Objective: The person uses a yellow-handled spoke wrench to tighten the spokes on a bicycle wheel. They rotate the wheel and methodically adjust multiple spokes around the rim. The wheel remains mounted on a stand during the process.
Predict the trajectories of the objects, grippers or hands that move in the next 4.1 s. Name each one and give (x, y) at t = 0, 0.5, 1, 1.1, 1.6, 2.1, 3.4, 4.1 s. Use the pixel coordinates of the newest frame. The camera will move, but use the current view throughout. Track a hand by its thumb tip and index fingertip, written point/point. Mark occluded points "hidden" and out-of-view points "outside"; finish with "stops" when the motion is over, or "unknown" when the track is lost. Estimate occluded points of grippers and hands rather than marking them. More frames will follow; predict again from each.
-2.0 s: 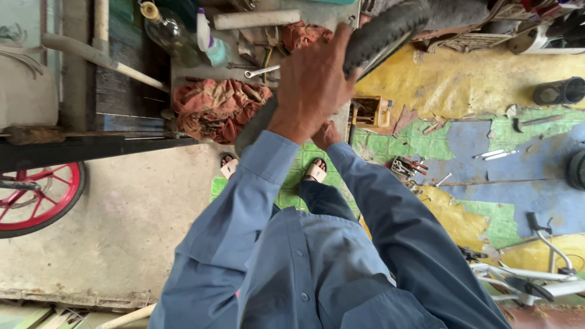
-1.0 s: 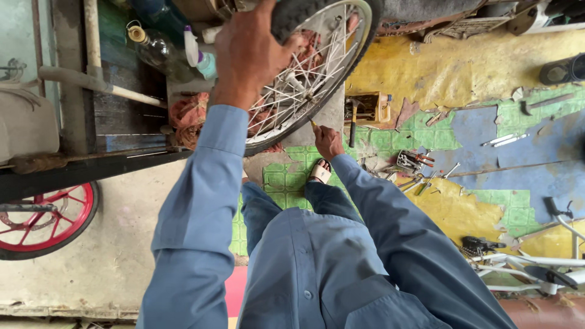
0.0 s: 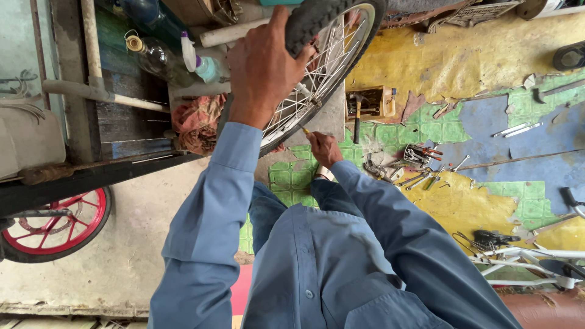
spoked bicycle wheel with black tire: (300, 78) (300, 75) (287, 79) (288, 80) (287, 79) (288, 79) (305, 73) (305, 68)
left hand: (311, 48)/(286, 14) (310, 48)/(283, 3) (295, 37)/(266, 5) (296, 37)/(268, 4) (295, 39)/(267, 1) (299, 37)/outside (321, 63)/(297, 31) (319, 56)/(297, 27)
right hand: (304, 127)/(305, 131) (294, 130)/(295, 124) (296, 126)/(296, 121) (297, 124)/(297, 118) (296, 124)/(296, 117) (293, 122)/(293, 116) (298, 124)/(299, 126) (297, 126)/(297, 123)

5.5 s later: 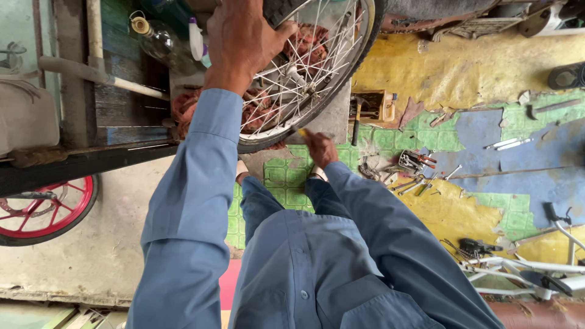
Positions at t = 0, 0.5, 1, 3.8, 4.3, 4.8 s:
spoked bicycle wheel with black tire: (291, 66) (289, 67) (291, 68) (293, 66) (295, 69) (324, 72)
left hand: (303, 15)/outside (301, 19)/outside (303, 18)/outside (305, 18)/outside (310, 22)/outside (341, 59)/(320, 26)
right hand: (302, 131)/(300, 122) (300, 131)/(299, 121) (310, 127)/(308, 118) (311, 119)/(311, 112) (309, 124)/(307, 115) (301, 125)/(300, 119)

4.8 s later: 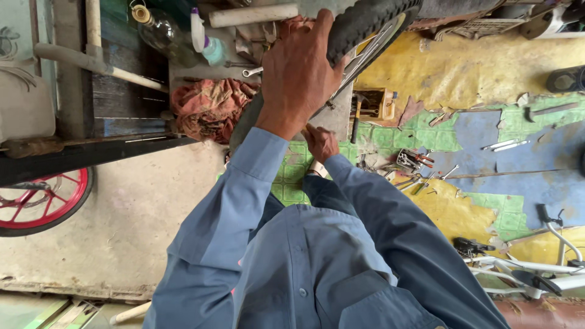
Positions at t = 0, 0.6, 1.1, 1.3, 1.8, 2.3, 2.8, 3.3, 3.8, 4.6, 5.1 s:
small yellow-handled tool: (306, 129) hidden hidden hidden hidden hidden (324, 135) (330, 119) (323, 129) (306, 124) (305, 119)
left hand: (345, 56)/(326, 21) (352, 61)/(333, 21) (355, 64)/(338, 22) (355, 65)/(338, 18) (358, 63)/(340, 18) (354, 59)/(336, 18) (341, 48)/(322, 15) (348, 41)/(312, 20) (346, 32)/(312, 21) (351, 50)/(316, 26) (352, 56)/(317, 30)
right hand: (301, 122)/(300, 115) (306, 123)/(307, 126) (308, 119)/(305, 118) (309, 119)/(307, 120) (305, 121)/(300, 117) (305, 118)/(304, 125) (320, 131)/(320, 134) (325, 119)/(325, 125) (318, 127)/(320, 133) (302, 120)/(303, 112) (300, 115)/(299, 113)

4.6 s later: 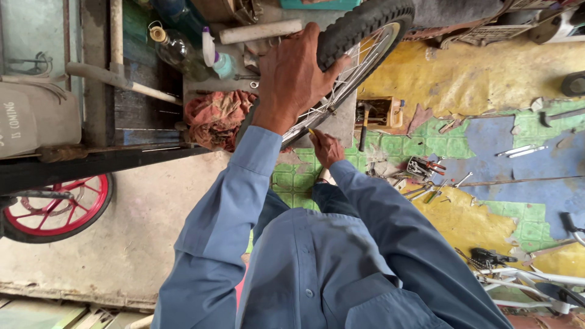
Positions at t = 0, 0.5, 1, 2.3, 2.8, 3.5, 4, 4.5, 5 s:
spoked bicycle wheel with black tire: (324, 77) (326, 80) (327, 80) (321, 78) (320, 78) (318, 76) (310, 79) stops
left hand: (348, 60)/(314, 40) (349, 66)/(315, 44) (350, 65)/(316, 41) (343, 57)/(312, 28) (341, 53)/(309, 21) (341, 51)/(309, 21) (332, 36)/(303, 1) stops

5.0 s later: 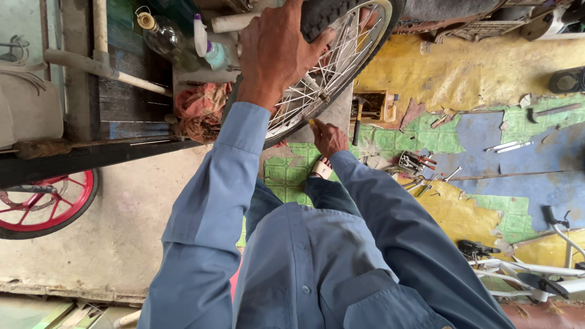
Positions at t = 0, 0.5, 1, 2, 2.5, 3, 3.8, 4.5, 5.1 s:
spoked bicycle wheel with black tire: (311, 71) (312, 72) (314, 69) (313, 70) (313, 70) (313, 70) (314, 74) (325, 72) (325, 69)
left hand: (335, 28)/outside (335, 29)/outside (337, 31)/outside (336, 29)/outside (338, 34)/outside (335, 35)/outside (339, 34)/outside (347, 54)/(315, 31) (347, 50)/(314, 26)
right hand: (308, 120)/(309, 114) (306, 117)/(308, 112) (310, 115)/(303, 129) (300, 116)/(302, 115) (299, 116)/(304, 122) (300, 115)/(301, 123) (302, 115)/(300, 125) (301, 116)/(302, 121) (302, 117)/(300, 119)

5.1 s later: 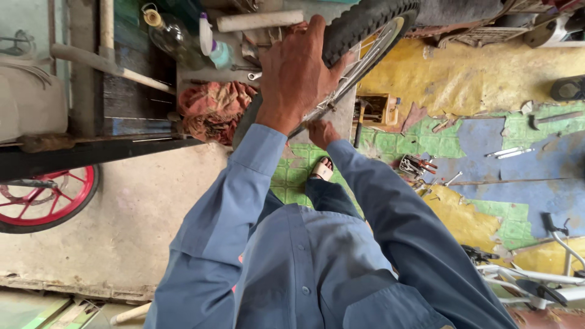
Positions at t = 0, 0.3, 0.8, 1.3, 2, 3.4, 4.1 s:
spoked bicycle wheel with black tire: (328, 71) (327, 69) (325, 69) (322, 70) (322, 72) (345, 78) (313, 77)
small yellow-handled tool: (307, 128) (306, 129) (305, 131) (308, 132) (312, 124) hidden (321, 122)
left hand: (351, 53)/(319, 28) (350, 51)/(319, 27) (348, 47)/(316, 21) (349, 41)/outside (346, 45)/(318, 2) (365, 78)/(340, 52) (335, 31)/outside
right hand: (304, 118)/(302, 121) (305, 118)/(304, 125) (306, 118)/(304, 125) (307, 120)/(304, 127) (307, 117)/(308, 124) (313, 123)/(313, 126) (319, 113)/(319, 124)

